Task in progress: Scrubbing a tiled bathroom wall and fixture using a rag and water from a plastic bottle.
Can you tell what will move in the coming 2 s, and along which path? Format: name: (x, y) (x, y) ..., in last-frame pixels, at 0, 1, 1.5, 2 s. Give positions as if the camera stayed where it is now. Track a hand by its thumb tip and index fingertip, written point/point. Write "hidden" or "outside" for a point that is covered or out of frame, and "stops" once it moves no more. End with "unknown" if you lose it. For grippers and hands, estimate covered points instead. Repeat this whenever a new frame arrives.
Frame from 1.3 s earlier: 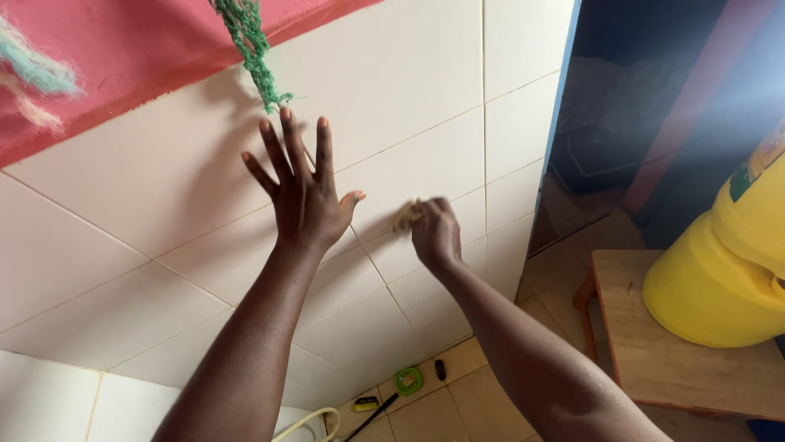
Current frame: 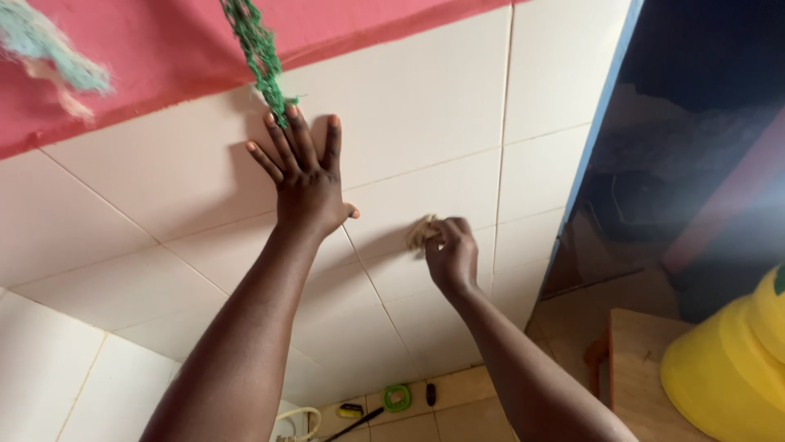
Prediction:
small beige scrubbing rag: (423, 232) (400, 239) (424, 225) (404, 214)
left hand: (359, 210)/(330, 111) (356, 211)/(331, 116) (416, 252)/(418, 202) (415, 230)/(407, 192)
right hand: (431, 239)/(430, 226) (408, 243)/(409, 230) (421, 226)/(429, 215) (412, 219)/(415, 206)

